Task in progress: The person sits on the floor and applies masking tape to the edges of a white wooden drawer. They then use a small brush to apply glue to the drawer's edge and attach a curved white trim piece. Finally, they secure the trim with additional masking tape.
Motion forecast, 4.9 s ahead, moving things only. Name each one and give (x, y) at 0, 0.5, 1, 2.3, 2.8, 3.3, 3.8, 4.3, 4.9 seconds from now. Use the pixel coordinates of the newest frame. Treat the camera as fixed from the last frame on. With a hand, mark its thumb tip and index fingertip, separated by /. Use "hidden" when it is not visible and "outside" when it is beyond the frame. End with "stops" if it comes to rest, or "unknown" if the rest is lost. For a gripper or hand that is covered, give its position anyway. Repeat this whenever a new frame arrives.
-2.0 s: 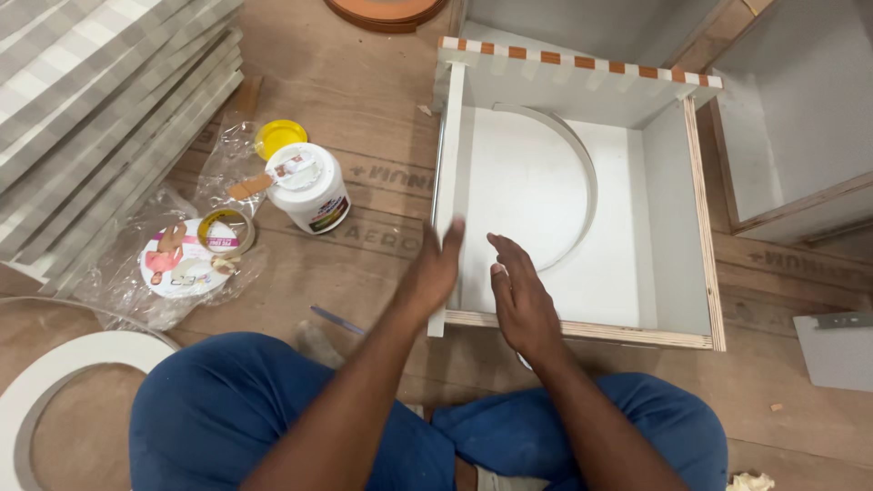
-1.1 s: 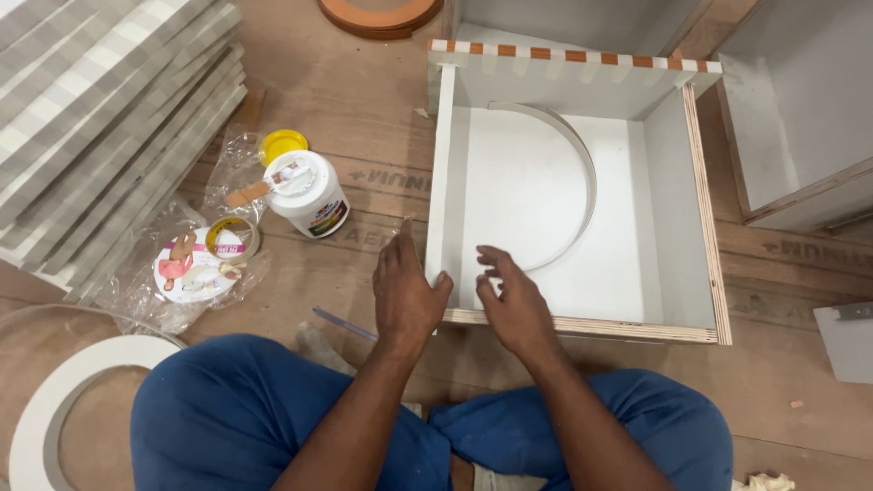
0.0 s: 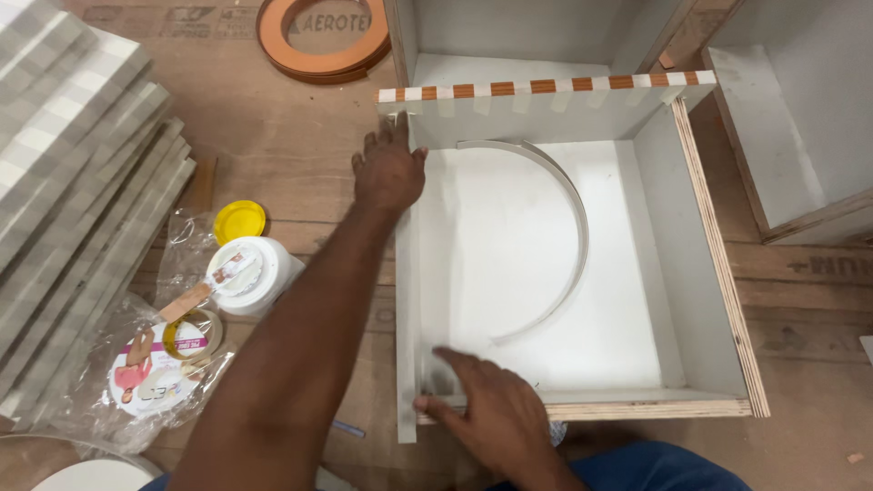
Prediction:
hammer with wooden handle and steel head: hidden hidden outside hidden hidden hidden (226, 435) stops
left hand: (415, 155)/(390, 114) (489, 403)/(459, 333) (361, 364)/(368, 343) outside outside (232, 406)/(211, 389) (326, 421)/(316, 388) (422, 390)/(418, 363) (337, 386)/(367, 335)
right hand: (418, 398)/(442, 349) (623, 343)/(513, 249) (442, 413)/(465, 380) (519, 434)/(532, 388) (400, 353)/(423, 282) (397, 297)/(431, 241) (562, 319)/(574, 270) outside (482, 446)/(488, 395)

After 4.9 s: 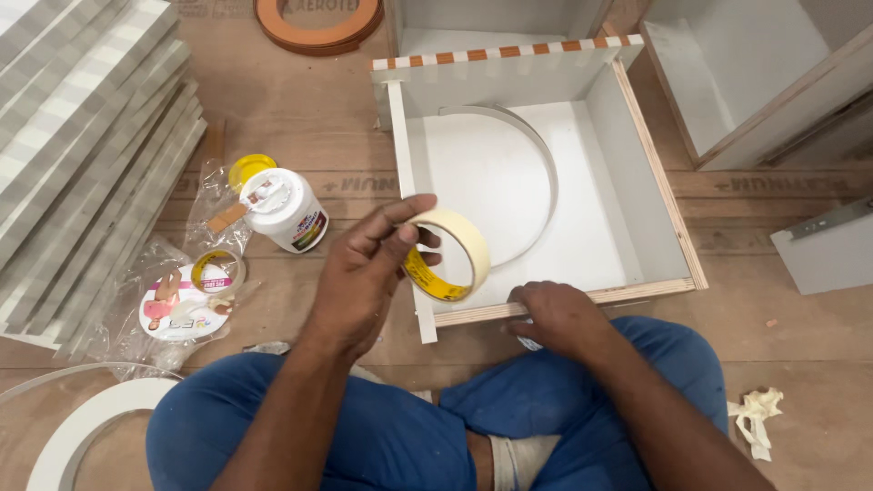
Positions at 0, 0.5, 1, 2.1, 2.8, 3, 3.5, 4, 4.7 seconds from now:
masking tape roll with yellow core: (445, 255) (464, 242) (479, 210) (416, 187) (402, 135) (399, 134) (396, 126) (389, 93) (394, 104)
left hand: (418, 229)/(434, 200) (459, 270)/(458, 196) (453, 245)/(436, 216) (432, 227)/(438, 206) (416, 163)/(418, 155) (414, 159)/(416, 150) (418, 140)/(415, 132) (411, 84)/(402, 95) (407, 88)/(401, 106)
right hand: (507, 333)/(511, 295) (491, 290)/(491, 252) (477, 243)/(486, 213) (453, 203)/(457, 191) (438, 151)/(441, 149) (441, 146)/(441, 132) (430, 136)/(436, 111) (458, 67)/(454, 77) (448, 71)/(450, 75)

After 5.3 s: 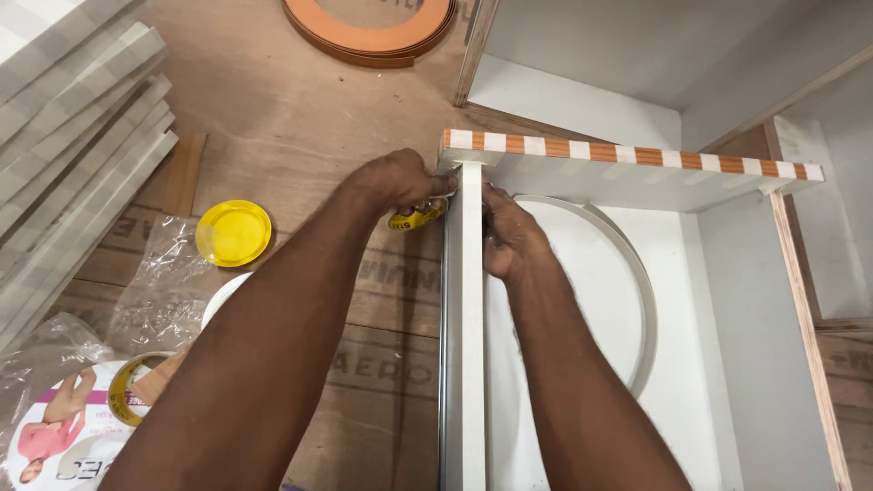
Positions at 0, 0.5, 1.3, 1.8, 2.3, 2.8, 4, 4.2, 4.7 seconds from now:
masking tape roll with yellow core: (417, 211) (417, 222) (436, 217) (406, 235) (344, 271) (469, 260) (410, 253) (414, 255) (417, 254)
left hand: (456, 187)/(420, 207) (455, 194)/(427, 215) (457, 191)/(442, 203) (392, 209)/(369, 216) (373, 304)/(373, 277) (481, 305)/(467, 297) (448, 228)/(419, 245) (447, 227)/(419, 243) (443, 220)/(432, 235)
right hand: (480, 175)/(466, 182) (483, 176)/(481, 201) (452, 185)/(487, 187) (454, 215)/(483, 198) (441, 210)/(484, 183) (504, 216)/(497, 240) (467, 206)/(467, 222) (445, 217)/(470, 229) (447, 222)/(485, 205)

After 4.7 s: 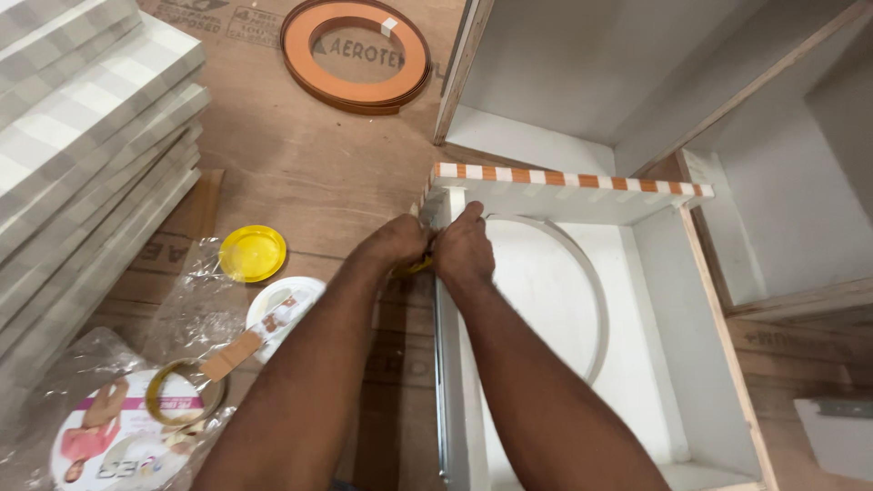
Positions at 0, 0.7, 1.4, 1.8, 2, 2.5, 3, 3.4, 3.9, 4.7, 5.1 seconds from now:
masking tape roll with yellow core: (413, 263) (440, 259) (410, 280) (411, 296) (411, 295) (406, 302) (403, 300) (397, 298) (393, 320) (443, 319) (434, 320)
left hand: (435, 233)/(425, 247) (447, 282)/(449, 280) (427, 278)/(414, 292) (445, 275)/(418, 290) (442, 272)/(413, 289) (421, 275)/(412, 296) (427, 272)/(416, 292) (412, 275)/(405, 284) (417, 294)/(403, 298) (456, 339)/(444, 339) (443, 315)/(424, 310)
right hand: (441, 233)/(470, 218) (457, 265)/(460, 258) (473, 260)/(472, 275) (465, 266)/(460, 265) (462, 262)/(462, 288) (439, 270)/(460, 262) (441, 275)/(464, 263) (449, 278)/(463, 265) (448, 269)/(463, 259) (470, 311)/(465, 310) (500, 303)/(490, 309)

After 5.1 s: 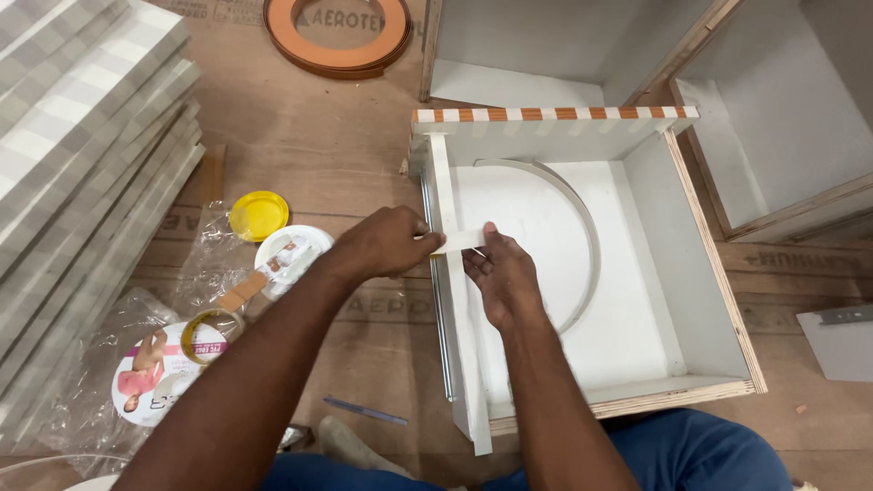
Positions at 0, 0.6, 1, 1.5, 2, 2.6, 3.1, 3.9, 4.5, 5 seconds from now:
masking tape roll with yellow core: (427, 250) (426, 266) (409, 279) (413, 278) (414, 275) (413, 285) (416, 309) (410, 339) (444, 369) (411, 352)
left hand: (433, 242)/(418, 243) (441, 250)/(423, 272) (438, 254)/(418, 273) (430, 245)/(426, 263) (417, 287)/(420, 286) (430, 289)/(425, 287) (439, 291)/(423, 308) (415, 329)/(411, 331) (457, 386)/(452, 383) (421, 341)/(411, 348)
right hand: (488, 230)/(481, 239) (463, 238)/(460, 251) (455, 237)/(452, 249) (436, 246)/(461, 248) (431, 262)/(467, 235) (490, 268)/(480, 277) (459, 279)/(458, 288) (437, 291)/(462, 287) (464, 346)/(458, 345) (474, 317)/(468, 317)

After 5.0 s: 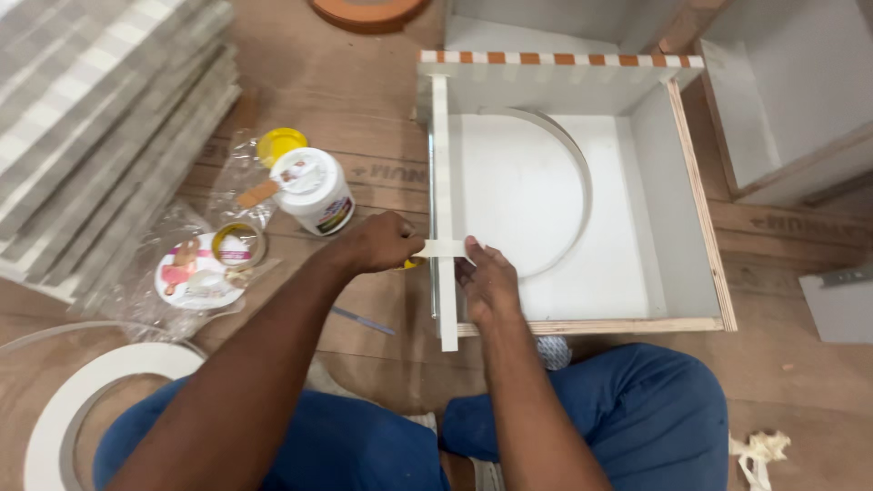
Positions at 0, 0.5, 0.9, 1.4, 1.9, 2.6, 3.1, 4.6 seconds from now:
masking tape roll with yellow core: (408, 256) (420, 273) (426, 266) (434, 289) (446, 321) (456, 309) (411, 273) hidden
left hand: (417, 246)/(409, 255) (441, 257)/(419, 273) (441, 248)/(425, 268) (417, 266)/(403, 271) (453, 337)/(428, 336) (449, 319)/(439, 334) (420, 274)/(412, 283) (439, 276)/(427, 299)
right hand: (472, 240)/(468, 242) (462, 246)/(447, 260) (442, 241)/(462, 247) (429, 263)/(465, 232) (465, 303)/(472, 306) (486, 288)/(490, 301) (471, 268)/(490, 276) (437, 275)/(475, 221)

